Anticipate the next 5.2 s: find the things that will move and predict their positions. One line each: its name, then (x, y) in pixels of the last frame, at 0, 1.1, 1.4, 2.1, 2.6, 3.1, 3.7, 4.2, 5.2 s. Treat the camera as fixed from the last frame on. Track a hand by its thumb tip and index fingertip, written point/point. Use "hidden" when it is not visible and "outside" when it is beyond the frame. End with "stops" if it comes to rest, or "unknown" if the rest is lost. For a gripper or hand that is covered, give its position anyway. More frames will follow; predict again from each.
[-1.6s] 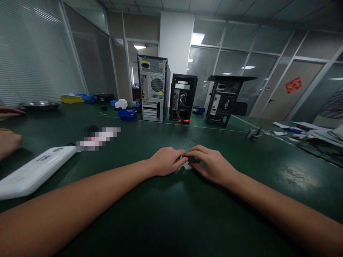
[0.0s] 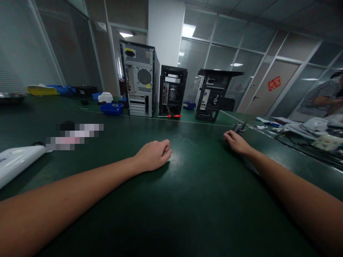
left hand: (172, 152)/(167, 153) (170, 151)/(165, 154) (162, 145)/(155, 151) (153, 140)/(145, 145) stops
right hand: (224, 134)/(224, 137) (237, 139)/(240, 139) (236, 138)/(236, 137) (238, 137)/(240, 137) (238, 137)/(238, 137) (237, 137)/(236, 135) (235, 136)/(237, 137) stops

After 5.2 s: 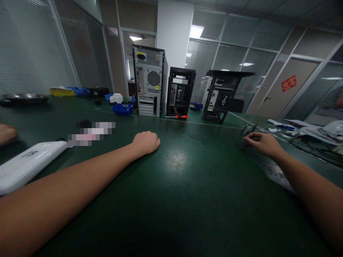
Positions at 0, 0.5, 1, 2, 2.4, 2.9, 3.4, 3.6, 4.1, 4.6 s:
small metal cylindrical part: (243, 146) (243, 145) (243, 146) (238, 140) (194, 148) (196, 143) (200, 145) (202, 146) (225, 144) (241, 143)
left hand: (162, 140)/(154, 144) (161, 140)/(154, 144) (162, 140)/(154, 144) (161, 140)/(155, 144) (184, 149)/(178, 149) (180, 150)/(177, 151) (187, 155)/(183, 158) (185, 150)/(179, 154) (170, 146)/(164, 149) (170, 146)/(164, 150)
right hand: (244, 139)/(247, 140) (245, 139)/(247, 139) (243, 141)/(250, 143) (235, 142)/(232, 135) (195, 153)/(188, 144) (195, 150)/(191, 139) (187, 159)/(186, 155) (196, 146)/(194, 146) (234, 136)/(232, 140) (245, 134)/(244, 131)

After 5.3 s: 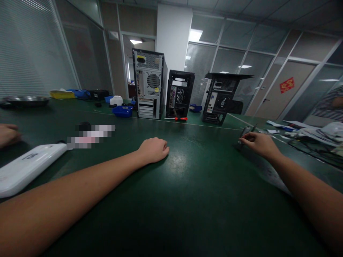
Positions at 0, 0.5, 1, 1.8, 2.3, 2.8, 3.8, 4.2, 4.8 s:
small metal cylindrical part: (239, 145) (238, 145) (225, 146) (196, 150) (186, 156) (193, 152) (232, 143) (242, 141) (241, 145)
left hand: (170, 148)/(163, 152) (170, 148)/(163, 152) (170, 148)/(163, 153) (183, 152)/(176, 152) (184, 155)/(180, 154) (185, 154)/(180, 157) (168, 147)/(161, 151) stops

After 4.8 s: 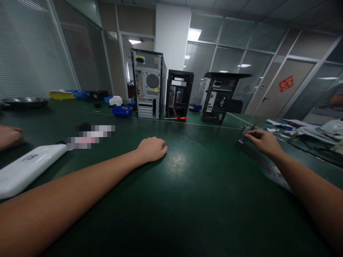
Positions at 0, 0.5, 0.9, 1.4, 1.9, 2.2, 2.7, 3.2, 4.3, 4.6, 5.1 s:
right hand: (245, 137)/(245, 136) (244, 140)/(242, 138) (242, 140)/(243, 139) (241, 139)/(243, 139) (243, 140)/(245, 140) (242, 141)/(243, 140) (242, 140)/(243, 139) (240, 140)/(243, 139) (238, 140)/(239, 139) stops

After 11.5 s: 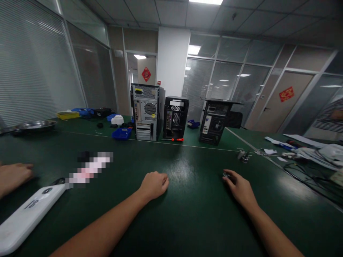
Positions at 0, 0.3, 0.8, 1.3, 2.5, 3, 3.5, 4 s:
small metal cylindrical part: (226, 176) (187, 178) (176, 184) (185, 181) hidden (236, 181) (234, 179) (232, 179)
left hand: (168, 179)/(163, 186) (172, 180)/(168, 183) (173, 186)/(172, 183) (170, 185)/(170, 182) (169, 186)/(161, 195) (169, 188)/(161, 195) stops
right hand: (224, 179)/(223, 172) (189, 182)/(182, 174) (176, 189)/(171, 175) (185, 188)/(179, 174) (227, 176)/(226, 174) (235, 176)/(235, 173) stops

